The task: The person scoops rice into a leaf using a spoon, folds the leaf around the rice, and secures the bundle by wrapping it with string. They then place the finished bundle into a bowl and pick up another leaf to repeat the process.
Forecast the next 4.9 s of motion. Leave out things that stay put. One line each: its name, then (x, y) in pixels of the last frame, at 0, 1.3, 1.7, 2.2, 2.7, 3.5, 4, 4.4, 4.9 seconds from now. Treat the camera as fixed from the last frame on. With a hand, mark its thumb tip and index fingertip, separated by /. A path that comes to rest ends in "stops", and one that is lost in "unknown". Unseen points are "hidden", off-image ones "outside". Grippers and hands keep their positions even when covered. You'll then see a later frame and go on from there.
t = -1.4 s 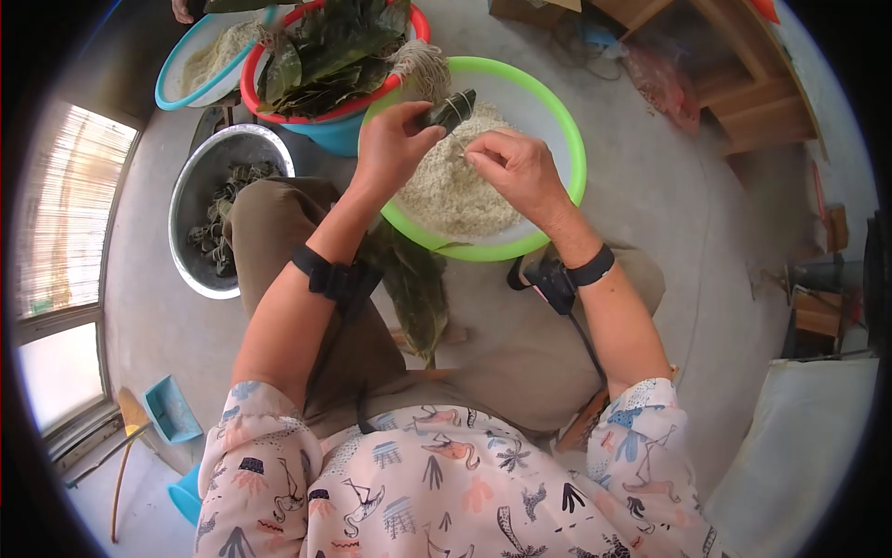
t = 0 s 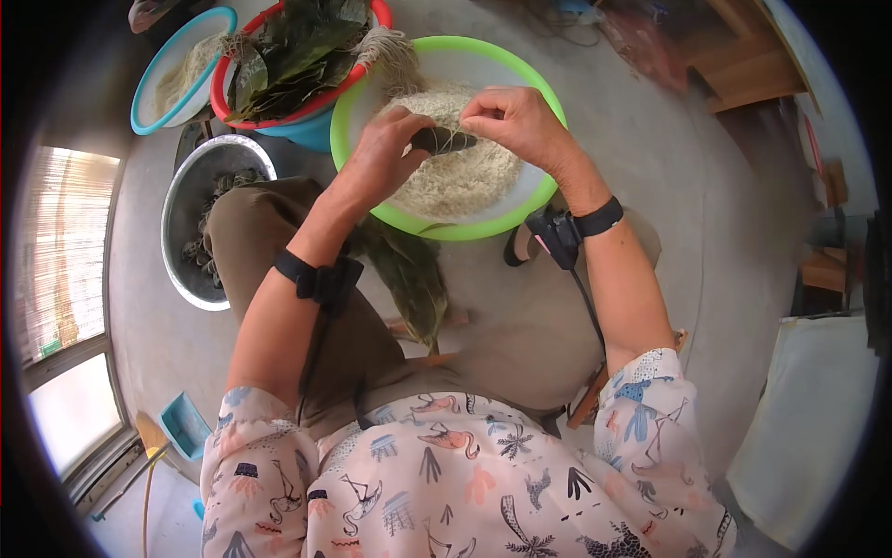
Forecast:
leaf-wrapped rice bundle: (440, 139) (471, 165) (431, 106) (433, 157) (412, 182) (397, 178) (400, 172) (395, 176) (398, 179)
piece of pale string: (445, 138) (465, 154) (438, 114) (448, 154) (420, 176) (415, 170) (413, 167) (407, 171) (396, 178)
left hand: (420, 149)/(428, 122) (443, 175)/(460, 147) (410, 122)/(412, 103) (420, 170)/(436, 141) (408, 203)/(414, 170) (404, 189)/(390, 163) (403, 187)/(388, 164) (402, 188)/(384, 166) (410, 193)/(391, 171)
right hand: (472, 123)/(474, 121) (471, 128)/(470, 131) (455, 136)/(459, 144) (462, 139)/(461, 152) (419, 147)/(417, 156) (410, 158)/(416, 160) (412, 155)/(416, 158) (406, 166)/(410, 165) (397, 155)/(401, 157)

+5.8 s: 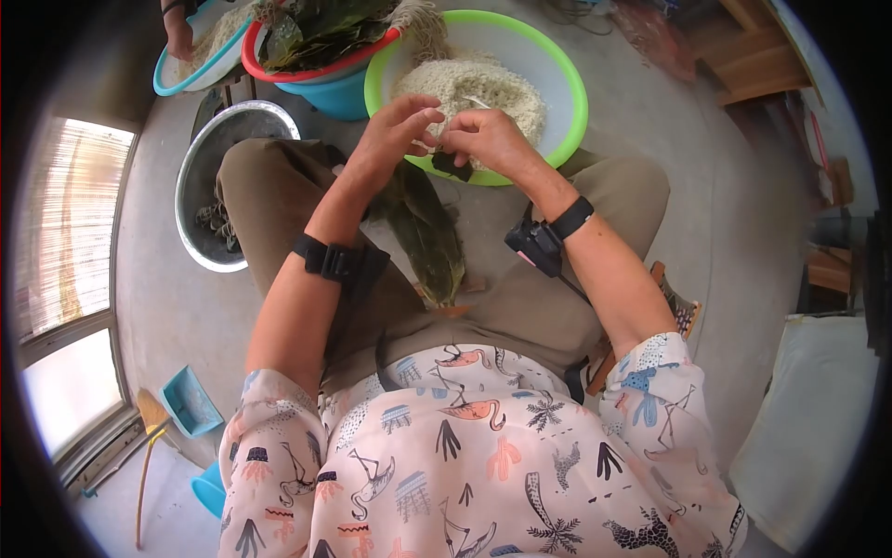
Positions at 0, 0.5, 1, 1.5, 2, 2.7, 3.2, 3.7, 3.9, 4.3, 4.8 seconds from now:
leaf-wrapped rice bundle: (452, 163) (450, 149) (445, 140) (438, 139) (435, 136) (438, 148) (439, 151) (435, 149) stops
piece of pale string: (438, 148) (442, 130) (444, 127) (432, 123) (434, 132) (428, 136) (423, 136) (426, 122) (423, 119) hidden hidden
left hand: (436, 110)/(440, 111) (448, 141)/(436, 125) (435, 131)/(436, 137) (423, 121)/(428, 128) (418, 129)/(421, 133) (417, 142)/(412, 139) (419, 89)/(424, 96) (429, 127)/(420, 115) (428, 129)/(417, 117) (429, 126)/(420, 121) (427, 124)/(422, 125)
right hand: (449, 140)/(448, 145) (452, 116)/(452, 124) (451, 113)/(452, 112) (435, 130)/(441, 124) (450, 122)/(451, 132) (440, 116)/(432, 126) (429, 130)/(428, 130) (433, 123)/(431, 124) (430, 120)/(429, 121) (428, 113)/(428, 115) (432, 116)/(433, 107)

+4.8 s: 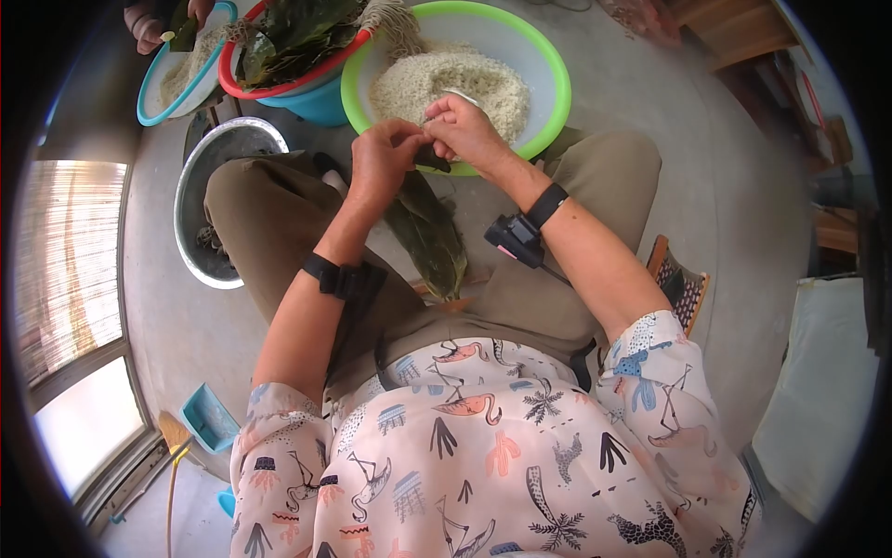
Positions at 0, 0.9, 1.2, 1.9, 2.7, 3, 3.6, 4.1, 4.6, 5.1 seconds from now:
leaf-wrapped rice bundle: (431, 153) (421, 143) (422, 142) (417, 117) (237, 122) hidden hidden hidden hidden hidden
left hand: (423, 136)/(419, 137) (410, 130)/(413, 139) (408, 137)/(410, 141) (422, 137)/(406, 119) (228, 133)/(255, 119) (303, 99)/(317, 93) (629, 396)/(619, 379) (676, 494)/(678, 484) outside outside
right hand: (427, 128)/(427, 118) (419, 137)/(423, 134) (423, 138)/(433, 138) (444, 88)/(431, 90) (439, 93)/(438, 77) (425, 107)/(417, 102) (451, 116)/(442, 120) (455, 122)/(444, 127) (449, 137)/(440, 140) (449, 138)/(440, 141)

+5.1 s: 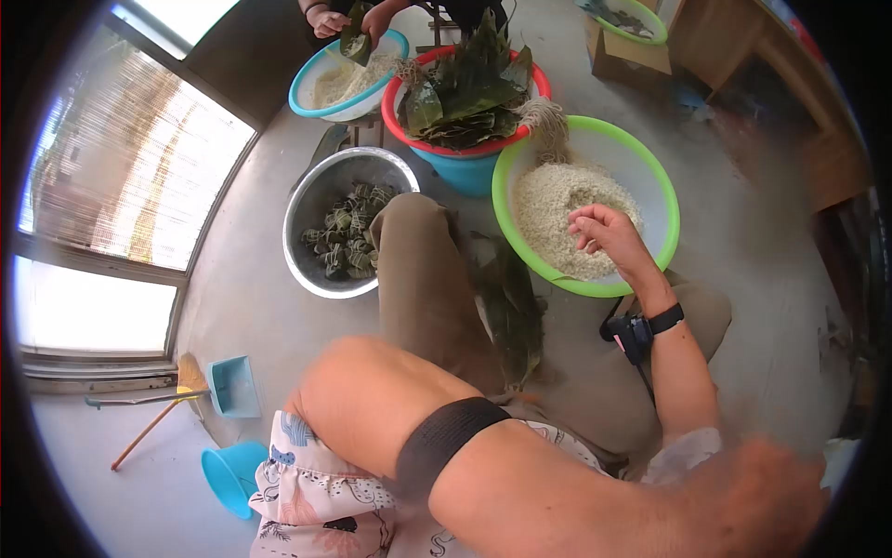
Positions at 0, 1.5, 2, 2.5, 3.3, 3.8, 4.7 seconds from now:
left hand: (754, 541)/(745, 534) (549, 146)/(545, 137) (457, 92)/(457, 87) (443, 118)/(441, 109) (446, 114)/(444, 110) (435, 91)/(430, 90) (481, 122)/(476, 108)
right hand: (581, 220)/(572, 221) (590, 174)/(577, 174) (582, 165)/(567, 165) (585, 171)/(571, 171) (580, 171)/(567, 173) (581, 172)/(567, 174) (556, 181)/(546, 186)

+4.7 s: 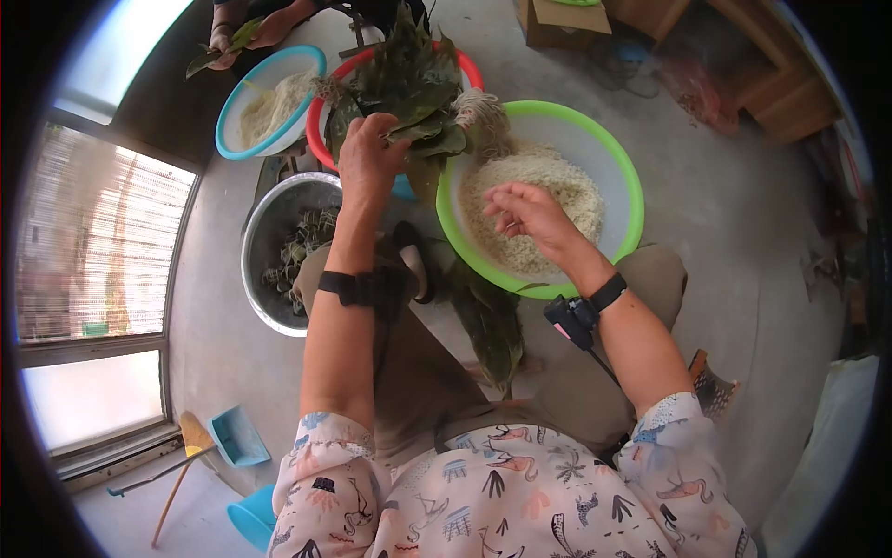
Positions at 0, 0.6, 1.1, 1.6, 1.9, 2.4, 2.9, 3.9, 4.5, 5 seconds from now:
broad green bamboo leaf: hidden hidden hidden (397, 98) (531, 203) (563, 203) (579, 214) (565, 172) (548, 149) (503, 122)
broad green bamboo leaf: hidden hidden hidden hidden hidden hidden hidden (579, 238) (561, 231) (564, 235)
left hand: (402, 142)/(394, 127) (394, 120)/(390, 115) (353, 116)/(348, 106) (344, 95)/(337, 87) (535, 265)/(548, 256) (543, 261)/(553, 216) (547, 259)/(584, 223) (533, 179)/(539, 178) (499, 152)/(510, 139) (436, 128)/(441, 111)
right hand: (498, 194)/(488, 200) (500, 195)/(489, 200) (500, 195)/(489, 200) (502, 189)/(488, 198) (566, 151)/(520, 155) (613, 150)/(587, 144) (617, 164)/(592, 154) (626, 160)/(586, 157) (578, 201)/(571, 179) (577, 226)/(580, 184)

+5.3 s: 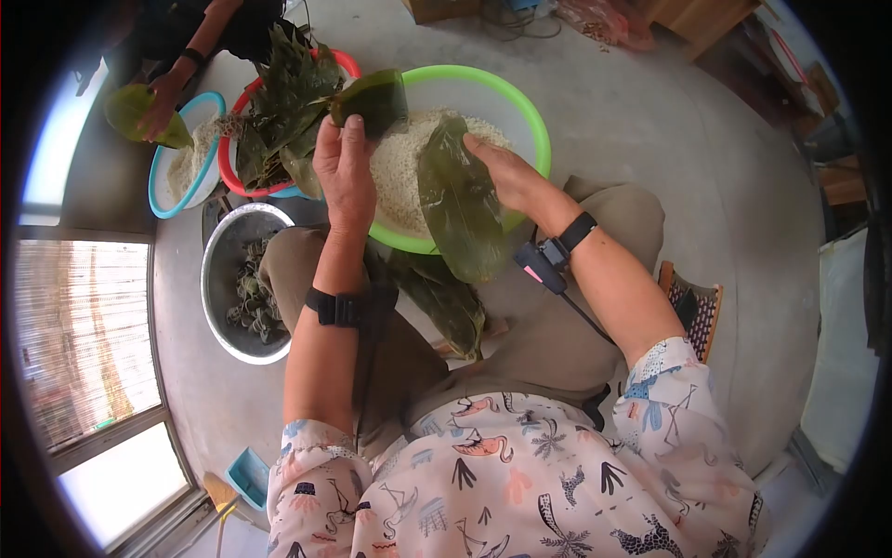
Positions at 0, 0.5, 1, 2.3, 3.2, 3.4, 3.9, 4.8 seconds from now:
broad green bamboo leaf: (371, 100) (446, 197) (421, 181) (440, 149) hidden hidden (460, 176) (477, 188)
broad green bamboo leaf: (460, 198) (480, 148) (480, 150) (447, 156) (445, 172) (447, 172) hidden hidden
left hand: (352, 120)/(360, 101) (450, 169)/(432, 130) (410, 153)/(415, 116) (451, 132)/(426, 127) (401, 133)/(415, 129) (395, 131)/(412, 124) (431, 145)/(442, 134) (432, 127)/(447, 129)
right hand: (467, 139)/(451, 141) (486, 136)/(468, 139) (489, 129)/(474, 137) (452, 174)/(454, 154) (471, 167)/(468, 169) (476, 168)/(471, 168) (477, 150)/(477, 152) (458, 152)/(455, 144)

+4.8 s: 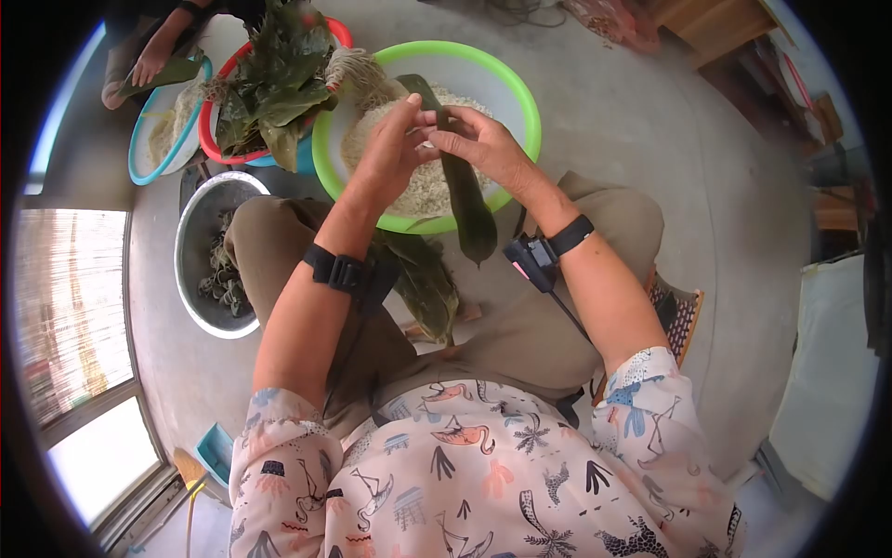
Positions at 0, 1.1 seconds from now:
left hand: (416, 102)/(432, 105) (428, 126)/(436, 118)
right hand: (440, 130)/(438, 121) (468, 121)/(459, 126)

